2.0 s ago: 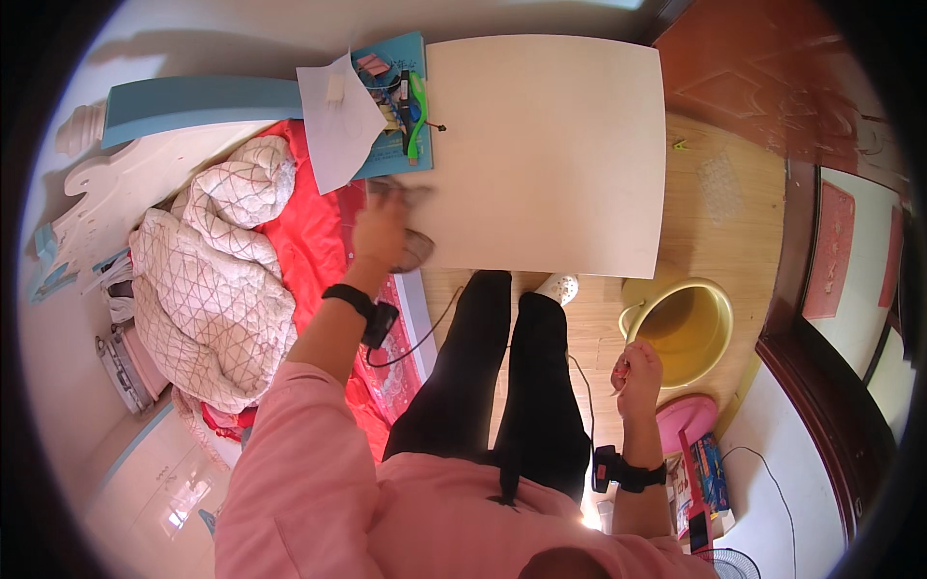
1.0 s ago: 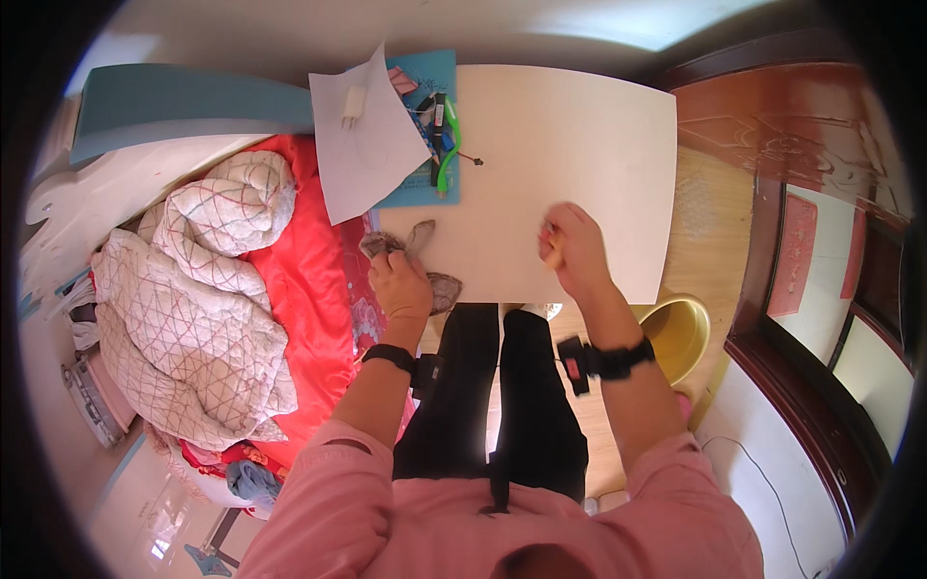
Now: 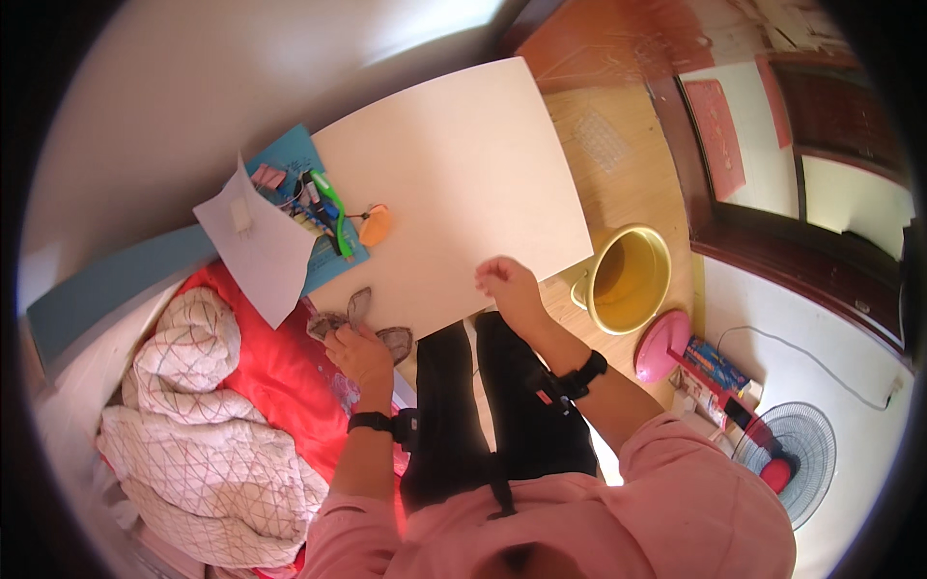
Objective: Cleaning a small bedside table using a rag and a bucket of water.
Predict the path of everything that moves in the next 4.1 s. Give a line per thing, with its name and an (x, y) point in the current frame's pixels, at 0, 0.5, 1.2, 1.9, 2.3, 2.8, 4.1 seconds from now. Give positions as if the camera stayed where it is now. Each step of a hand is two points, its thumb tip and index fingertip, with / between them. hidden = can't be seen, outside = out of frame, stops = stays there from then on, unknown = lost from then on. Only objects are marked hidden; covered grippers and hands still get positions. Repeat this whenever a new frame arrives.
gray-brown rag: (361, 327) (510, 199) (515, 313) (460, 234) (468, 243) stops
steel wool scrubber: hidden hidden hidden hidden hidden (585, 274) (647, 302)
left hand: (361, 327)/(349, 328) (502, 183)/(500, 165) (490, 279)/(479, 263) (452, 301)/(442, 271) (449, 305)/(439, 282) (444, 315)/(427, 318) (471, 307)/(462, 303)
right hand: (482, 279)/(479, 269) (537, 355)/(533, 349) (594, 381)/(590, 377) (610, 375)/(604, 374) (627, 314)/(622, 320) (584, 279)/(583, 272) (659, 287)/(652, 290)

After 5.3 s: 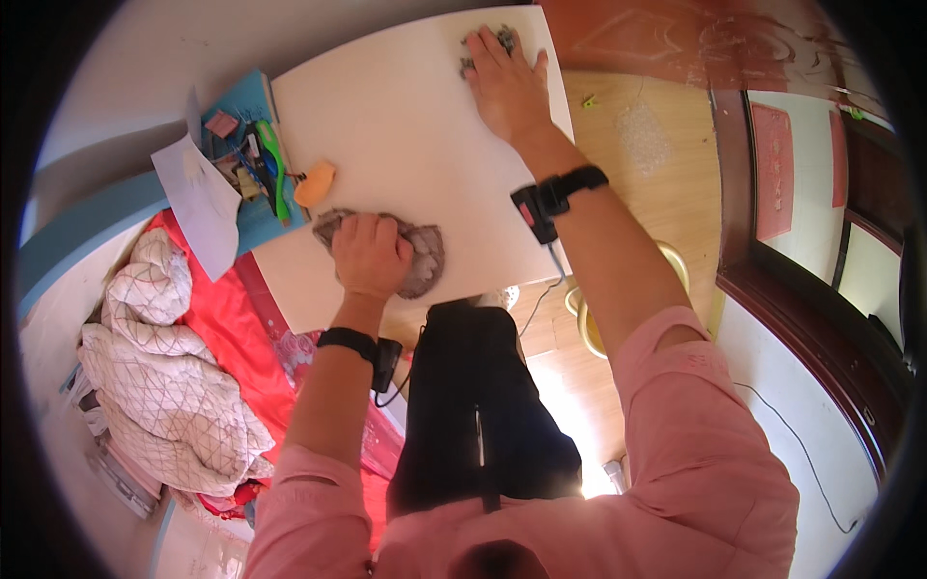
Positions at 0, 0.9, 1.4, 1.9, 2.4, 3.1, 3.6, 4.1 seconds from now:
steel wool scrubber: (488, 52) (453, 61) (451, 50) (497, 29) (488, 119) (508, 38) (529, 21) (473, 59)
right hand: (473, 90)/(472, 56) (429, 99)/(443, 61) (449, 55)/(459, 51) (492, 39)/(497, 37) (486, 123)/(489, 120) (513, 44)/(513, 44) (532, 36)/(539, 35) (472, 69)/(474, 65)

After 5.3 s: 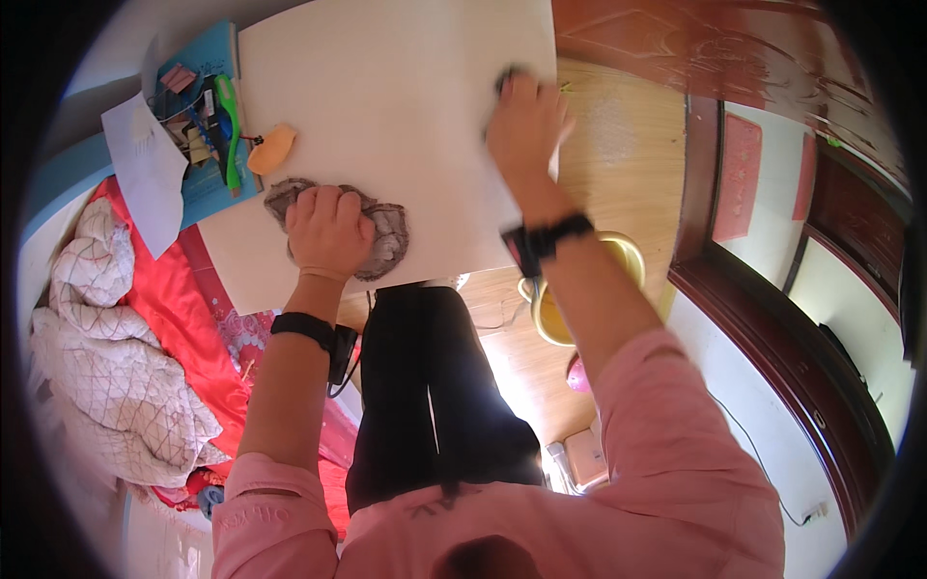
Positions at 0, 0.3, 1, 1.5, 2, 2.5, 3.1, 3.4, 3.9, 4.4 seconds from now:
gray-brown rag: (352, 224) (351, 230) (352, 223) (282, 265) (281, 269) (285, 266) stops
steel wool scrubber: (511, 84) (434, 233) (496, 115) (526, 129) (387, 103) (273, 97) (332, 2) (421, 38) (291, 90) (353, 146)
left hand: (356, 211)/(353, 201) (352, 217)/(349, 207) (356, 210)/(353, 205) (270, 248)/(263, 247) (278, 257)/(270, 253) (283, 253)/(275, 248) stops
right hand: (513, 92)/(516, 90) (442, 220)/(443, 209) (492, 129)/(491, 125) (516, 140)/(516, 136) (387, 123)/(388, 123) (281, 101)/(276, 101) (338, 5)/(338, 3) (417, 45)/(419, 50) (304, 95)/(296, 98) (361, 155)/(356, 153)

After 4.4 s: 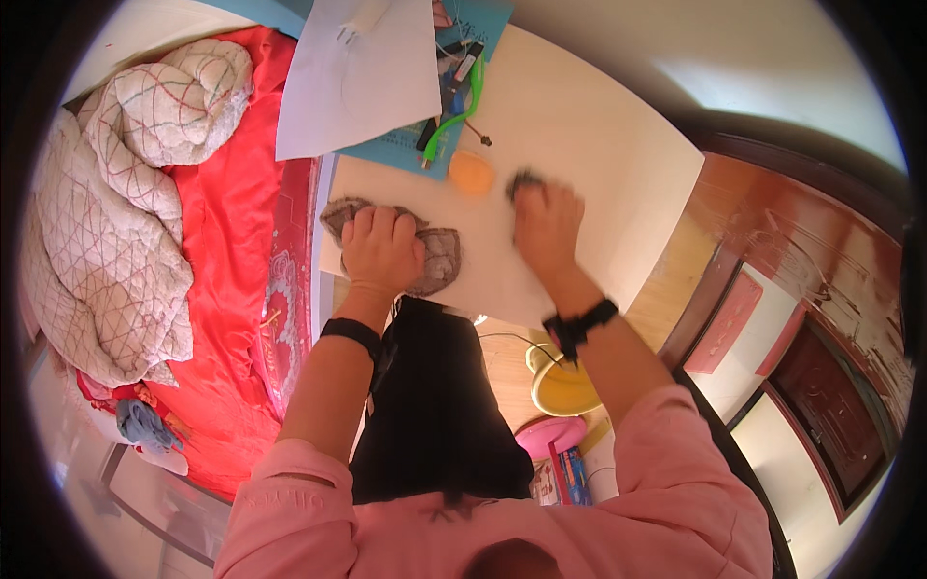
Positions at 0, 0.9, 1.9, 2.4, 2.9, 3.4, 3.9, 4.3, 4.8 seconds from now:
gray-brown rag: (407, 245) (406, 244) (406, 248) (404, 247) (405, 251) (402, 247) (404, 246) (422, 352) (552, 373)
steel wool scrubber: (524, 188) hidden (527, 174) (503, 85) (542, 204) (511, 248) (572, 210) (590, 218) (590, 218)
small flat orange piece: (471, 174) (420, 98) (337, 69) stops
left hand: (411, 236)/(406, 228) (413, 234)/(407, 227) (408, 238)/(404, 229) (404, 237)/(401, 230) (403, 235)/(399, 226) (402, 231)/(398, 225) (401, 230)/(395, 223) (404, 323)/(399, 325) (556, 334)/(556, 323)
right hand: (527, 200)/(525, 196) (442, 132)/(460, 121) (529, 172)/(536, 162) (512, 92)/(513, 90) (550, 207)/(545, 204) (513, 255)/(509, 256) (561, 221)/(587, 205) (481, 210)/(493, 207) (567, 346)/(565, 320)

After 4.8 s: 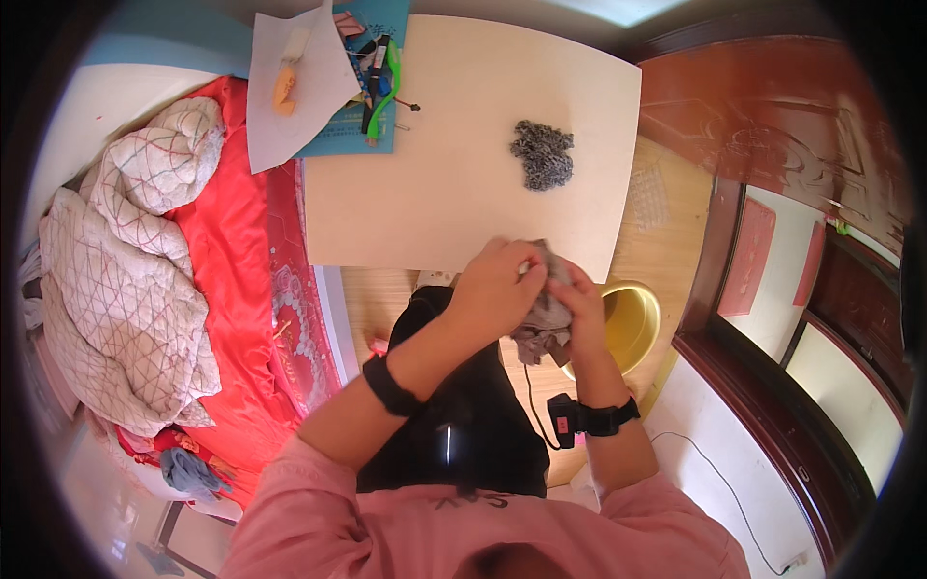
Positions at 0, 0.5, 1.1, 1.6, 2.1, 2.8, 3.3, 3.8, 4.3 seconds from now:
gray-brown rag: (543, 311) (565, 287) (549, 281) (545, 280) (545, 282) (545, 282) (547, 282) stops
steel wool scrubber: (542, 155) (389, 195) (425, 188) (446, 147) (326, 212) (469, 245) (477, 235) (409, 231) (468, 236)
left hand: (533, 267)/(531, 257) (390, 214)/(394, 186) (435, 207)/(432, 180) (457, 169)/(452, 140) (347, 231)/(335, 206) (476, 266)/(468, 240) (481, 262)/(481, 229) (426, 262)/(426, 232) (462, 252)/(469, 229)
right hand: (552, 280)/(546, 257) (592, 280)/(585, 275) (575, 243)/(575, 242) (573, 245)/(574, 245) (573, 244)/(574, 244) (574, 242)/(576, 241) (576, 242)/(578, 241) (567, 247)/(570, 247) (564, 240)/(563, 239)

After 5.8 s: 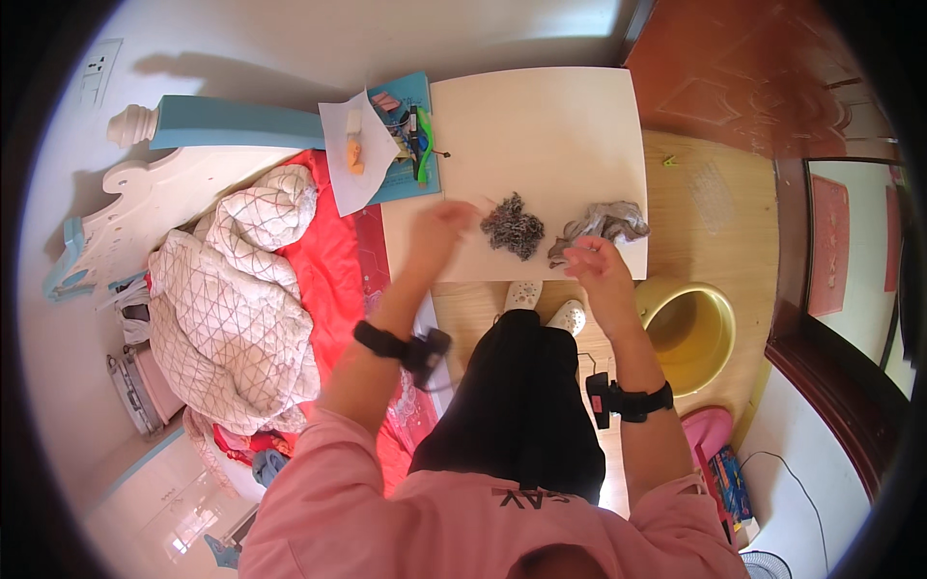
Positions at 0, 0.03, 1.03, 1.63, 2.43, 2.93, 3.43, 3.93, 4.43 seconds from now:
gray-brown rag: (603, 226) (603, 226) (603, 226) (598, 224) (476, 225) (407, 231) (440, 237) (485, 193) (493, 168)
steel wool scrubber: (513, 227) (513, 227) (540, 261) (618, 296) (605, 240) (610, 235) (606, 240) (602, 241) (596, 240)
red rubber band: (485, 207) (455, 190) (356, 143) stops
left hand: (416, 186)/(415, 186) (389, 173)/(387, 173) (528, 272)/(521, 264) (597, 261)/(588, 242) (495, 230)/(454, 214) (398, 241)/(401, 211) (454, 270)/(436, 236) (494, 211)/(457, 203) (503, 191)/(461, 173)
right hand: (582, 262)/(587, 246) (585, 263)/(589, 247) (578, 240)/(586, 220) (631, 271)/(640, 251) (611, 202)/(609, 214) (614, 202)/(612, 210) (610, 207)/(609, 214) (608, 210)/(607, 219) (604, 210)/(602, 220)

